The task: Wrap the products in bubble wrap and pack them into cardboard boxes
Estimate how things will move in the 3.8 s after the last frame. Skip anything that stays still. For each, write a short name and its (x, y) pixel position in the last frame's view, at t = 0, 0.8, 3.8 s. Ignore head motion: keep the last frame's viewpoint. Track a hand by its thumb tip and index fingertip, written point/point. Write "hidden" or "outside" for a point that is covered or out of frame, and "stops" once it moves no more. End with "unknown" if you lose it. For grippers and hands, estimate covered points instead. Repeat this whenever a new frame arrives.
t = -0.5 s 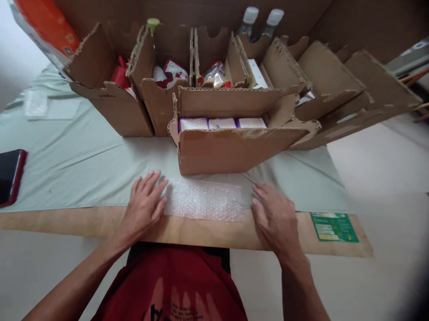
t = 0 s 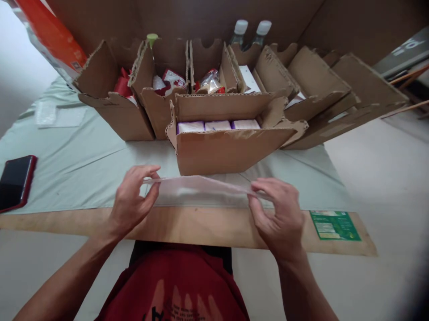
flat bubble wrap sheet: (201, 185) (198, 199) (243, 122)
left hand: (154, 182)/(161, 177) (184, 212)/(186, 191) (222, 108)/(216, 119)
right hand: (254, 194)/(250, 192) (198, 213)/(192, 200) (285, 100)/(272, 106)

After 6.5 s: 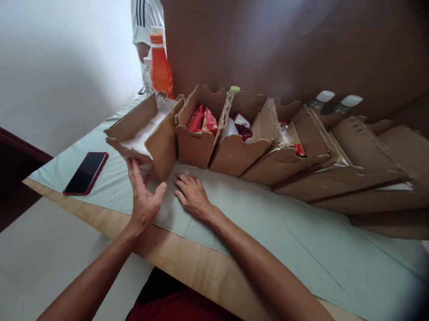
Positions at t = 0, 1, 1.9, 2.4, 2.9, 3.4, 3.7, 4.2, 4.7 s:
flat bubble wrap sheet: (149, 130) hidden hidden hidden hidden hidden hidden hidden (177, 108)
cardboard box of purple-white packs: (149, 141) (159, 125) stops
bunch of bubble wrap pieces: hidden hidden hidden hidden hidden outside (264, 240) (247, 224) (245, 221)
left hand: (164, 182)/(134, 156) (194, 190)/(189, 180) (280, 232)/(278, 218) (279, 230)/(277, 217) (279, 229)/(277, 217) (325, 249)/(300, 203) (274, 237)/(261, 216) (247, 219)/(238, 210) (250, 215)/(239, 191)
right hand: (175, 193)/(172, 186) (252, 285)/(245, 265) unknown

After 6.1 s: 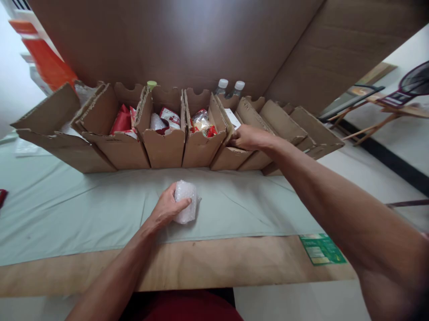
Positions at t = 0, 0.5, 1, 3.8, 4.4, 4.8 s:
flat bubble wrap sheet: (77, 111) (77, 111) (77, 111) (77, 111) (61, 89) outside
bunch of bubble wrap pieces: (185, 202) (172, 226) (158, 206) (103, 238) (102, 207) (13, 236)
left hand: (191, 198)/(186, 183) (171, 225)/(176, 205) (163, 202)/(153, 179) (86, 251)/(89, 213) (97, 213)/(92, 194) (18, 234)/(32, 219)
right hand: (232, 138)/(231, 144) (196, 174)/(189, 180) unknown

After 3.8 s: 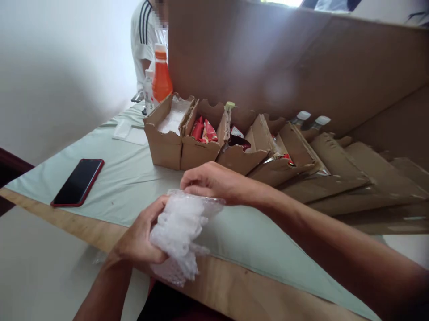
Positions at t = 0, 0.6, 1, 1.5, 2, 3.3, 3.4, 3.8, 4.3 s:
flat bubble wrap sheet: (173, 116) (173, 100) (126, 10) (142, 123) (115, 132) hidden hidden hidden (156, 175)
cardboard box of red snack packets: (399, 196) (399, 196) (399, 196) (399, 196) (399, 196) (399, 196) (419, 213) outside (345, 247)
bunch of bubble wrap pieces: (181, 234) (166, 199) (121, 205) (124, 138) (130, 151) stops
left hand: (169, 241)/(171, 206) (168, 206)/(163, 187) (122, 204)/(124, 193) (135, 151)/(131, 131) (99, 129)/(104, 120) (202, 233)/(203, 213) (201, 234)/(202, 212) (200, 235)/(205, 214) (201, 232)/(211, 212)
right hand: (191, 185)/(187, 192) (173, 128)/(168, 125) (138, 21)/(145, 33) (155, 134)/(158, 134) (127, 132)/(123, 137) outside outside outside (361, 199)/(337, 205)

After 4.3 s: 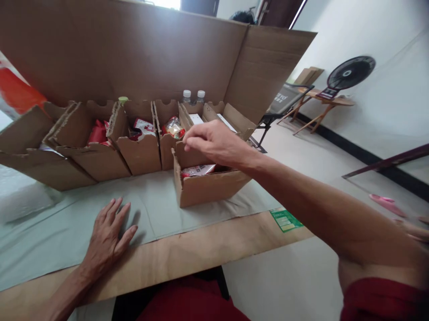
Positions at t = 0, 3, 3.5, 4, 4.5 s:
flat bubble wrap sheet: (28, 200) (39, 286) (156, 258) (199, 238) (182, 224)
cardboard box of red snack packets: (209, 177) (192, 161) stops
left hand: (132, 225)/(131, 203) (28, 275)/(38, 266) (112, 261)/(134, 253) (164, 258)/(163, 229) (145, 220)/(147, 203)

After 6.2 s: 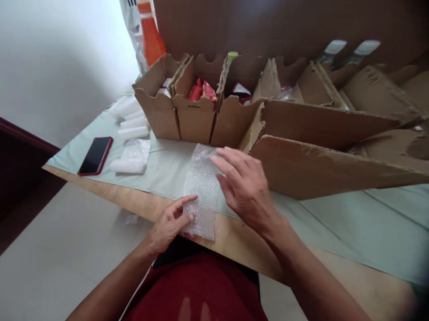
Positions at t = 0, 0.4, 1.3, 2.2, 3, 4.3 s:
flat bubble wrap sheet: (201, 192) (200, 194) (204, 185) (202, 183) (205, 192) outside
left hand: (197, 214)/(197, 198) (191, 214)/(196, 203) (189, 196)/(190, 180) (190, 192)/(194, 182) (190, 201)/(191, 193) (283, 171)/(296, 173)
right hand: (221, 170)/(207, 157) (219, 227)/(204, 207) (211, 211)/(207, 203) (208, 204)/(201, 200) (213, 196)/(208, 192) outside

